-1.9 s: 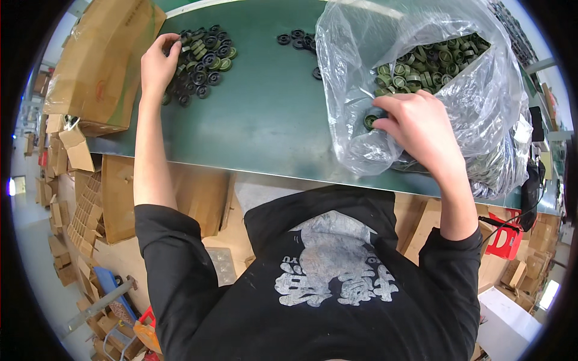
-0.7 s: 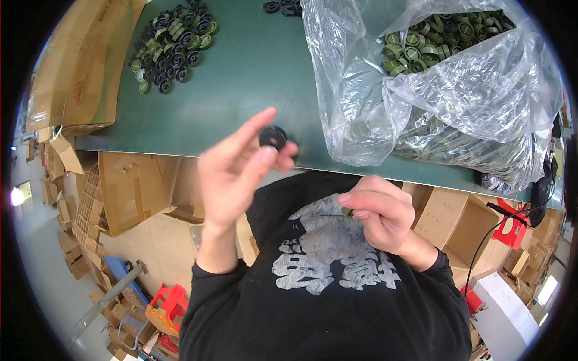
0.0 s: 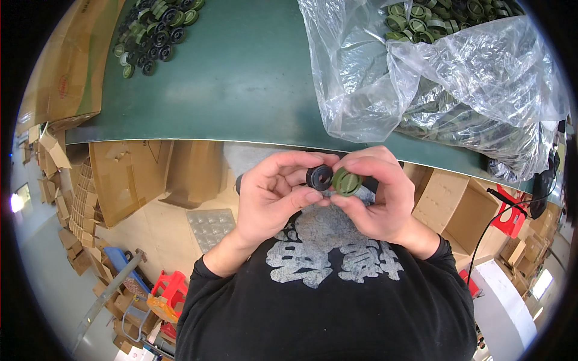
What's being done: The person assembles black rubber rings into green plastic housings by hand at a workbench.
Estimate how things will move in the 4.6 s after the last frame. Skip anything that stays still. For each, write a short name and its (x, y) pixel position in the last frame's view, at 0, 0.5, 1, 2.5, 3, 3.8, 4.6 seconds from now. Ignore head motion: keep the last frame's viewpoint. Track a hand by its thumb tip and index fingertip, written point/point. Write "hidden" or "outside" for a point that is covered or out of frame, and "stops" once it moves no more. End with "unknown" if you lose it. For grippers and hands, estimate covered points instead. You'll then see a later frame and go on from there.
green round plastic housing: (346, 181) (340, 183) (343, 189) (335, 189) (334, 191) (329, 200) (329, 205)
black rubber ring: (320, 178) (320, 182) (323, 187) (320, 187) (320, 188) (317, 196) (319, 204)
left hand: (316, 190)/(318, 149) (307, 190)/(322, 155) (306, 196)/(321, 156) (295, 173)/(336, 168) (302, 190)/(332, 166) (302, 201)/(330, 188) (312, 212)/(322, 199)
right hand: (331, 195)/(342, 159) (340, 198)/(341, 163) (341, 205)/(345, 169) (331, 198)/(335, 169) (332, 203)/(335, 170) (331, 214)/(329, 182) (332, 221)/(333, 193)

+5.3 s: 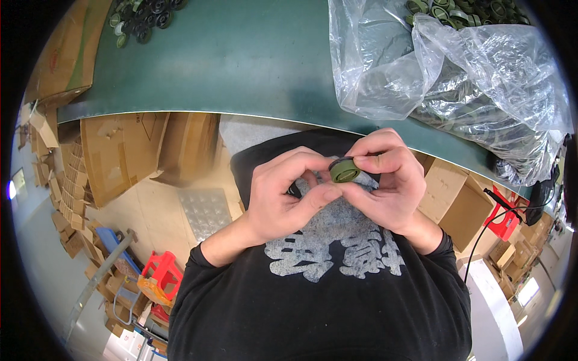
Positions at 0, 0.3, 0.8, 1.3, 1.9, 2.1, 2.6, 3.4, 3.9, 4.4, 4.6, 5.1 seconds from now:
green round plastic housing: (344, 171) (348, 186) (337, 193) (332, 200) (329, 188) (311, 182) (127, 2) hidden hidden hidden hidden hidden
black rubber ring: (340, 162) (347, 178) hidden hidden hidden hidden hidden hidden hidden hidden hidden hidden
green round plastic housing: hidden hidden hidden hidden hidden hidden hidden hidden (425, 11) (419, 14) (427, 21) (345, 158)
black rubber ring: hidden hidden hidden hidden hidden hidden outside outside outside (264, 16) (289, 60) (328, 147)
left hand: (336, 192)/(333, 169) (339, 195)/(337, 173) (334, 200)/(325, 187) (317, 200)/(323, 202) (310, 190)/(319, 191) (294, 186)/(301, 177) outside outside outside (236, 26)/(273, 1) (253, 67)/(292, 33) (305, 166)/(325, 120)
right hand: (334, 187)/(359, 164) (336, 202)/(345, 160) (338, 198)/(351, 194) (340, 198)/(334, 198) (346, 179)/(333, 188) (358, 183)/(339, 186) (446, 33)/(436, 14) (427, 31)/(434, 32) (433, 22)/(442, 19) (436, 22)/(443, 18) (438, 34)/(444, 15) (357, 161)/(348, 131)

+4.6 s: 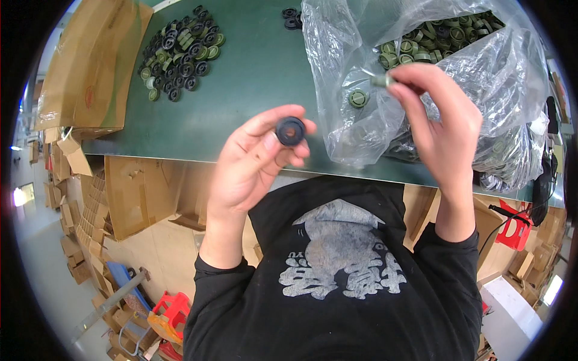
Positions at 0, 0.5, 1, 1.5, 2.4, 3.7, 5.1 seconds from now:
green round plastic housing: (383, 80) (336, 193) (340, 203) (357, 197) (327, 208) (331, 207) (327, 216)
black rubber ring: (290, 132) (320, 185) (320, 192) (320, 196) (313, 204) (320, 206) (318, 214)
left hand: (268, 134)/(292, 105) (308, 201)/(320, 167) (311, 209)/(319, 171) (314, 213)/(322, 176) (296, 197)/(319, 182) (318, 215)/(331, 189) (318, 226)/(323, 209)
right hand: (394, 87)/(394, 72) (347, 195)/(335, 173) (334, 221)/(337, 179) (344, 219)/(358, 178) (331, 224)/(324, 193) (333, 227)/(332, 189) (332, 231)/(329, 207)

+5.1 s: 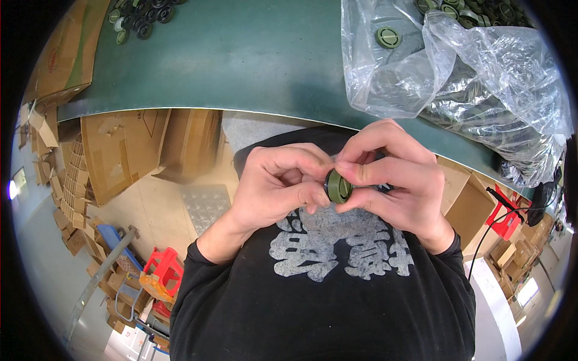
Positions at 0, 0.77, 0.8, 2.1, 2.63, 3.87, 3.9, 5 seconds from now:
green round plastic housing: (340, 187) (337, 182) (337, 182) (341, 200) (331, 186) (325, 176) (324, 176) (334, 197)
black rubber ring: (328, 185) hidden hidden hidden (320, 183) (314, 173) (314, 173) (327, 196)
left hand: (324, 196)/(332, 175) (318, 189)/(334, 178) (317, 189)/(333, 179) (328, 200)/(330, 204) (323, 194)/(318, 192) (312, 186)/(312, 150) (311, 186)/(310, 150) (322, 208)/(326, 170)
right hand: (343, 206)/(344, 176) (338, 202)/(351, 162) (338, 199)/(350, 163) (360, 202)/(348, 204) (340, 192)/(341, 181) (326, 185)/(325, 159) (324, 184)/(323, 158) (338, 201)/(335, 175)

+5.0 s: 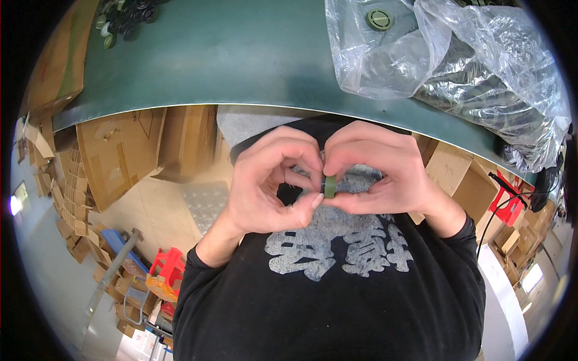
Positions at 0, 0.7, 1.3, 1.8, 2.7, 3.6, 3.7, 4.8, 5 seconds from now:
green round plastic housing: (330, 187) (327, 234) (328, 198) (328, 188) (320, 186) (322, 206) (321, 206) (323, 180) (323, 182)
black rubber ring: (322, 186) (321, 234) (319, 196) (319, 187) (309, 182) (314, 201) (314, 200) (315, 172) (316, 174)
left hand: (319, 199)/(320, 159) (319, 243)/(323, 218) (320, 216)/(320, 180) (315, 197)/(318, 165) (300, 189)/(322, 167) (311, 219)/(322, 182) (310, 219)/(321, 183) (307, 183)/(318, 155) (303, 186)/(305, 148)
right hand: (334, 190)/(329, 163) (329, 240)/(325, 225) (326, 213)/(323, 185) (326, 204)/(327, 171) (316, 209)/(330, 171) (326, 222)/(330, 188) (323, 221)/(328, 189) (319, 208)/(334, 167) (321, 208)/(338, 168)

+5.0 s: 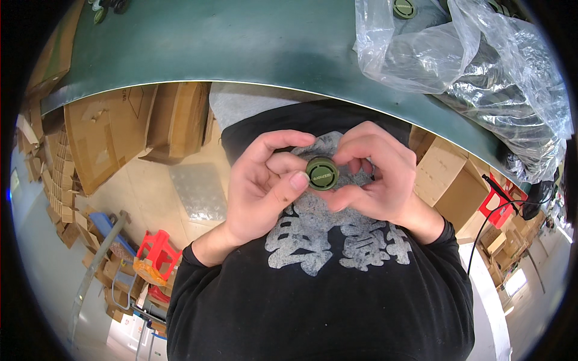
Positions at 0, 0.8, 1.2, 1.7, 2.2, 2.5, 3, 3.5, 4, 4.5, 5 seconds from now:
green round plastic housing: (322, 174) (324, 188) (327, 191) (324, 199) (327, 207) (324, 192) outside hidden hidden hidden hidden
black rubber ring: (315, 165) (321, 174) (326, 177) hidden hidden hidden hidden hidden hidden hidden hidden
left hand: (300, 178)/(304, 136) (305, 198)/(301, 156) (324, 205)/(318, 187) (316, 207)/(315, 197) (319, 210)/(323, 205) (316, 194)/(321, 194) outside unknown
right hand: (318, 202)/(340, 160) (331, 197)/(339, 183) (338, 194)/(338, 180) (338, 202)/(333, 201) (335, 207)/(330, 209) (333, 194)/(328, 199) outside unknown

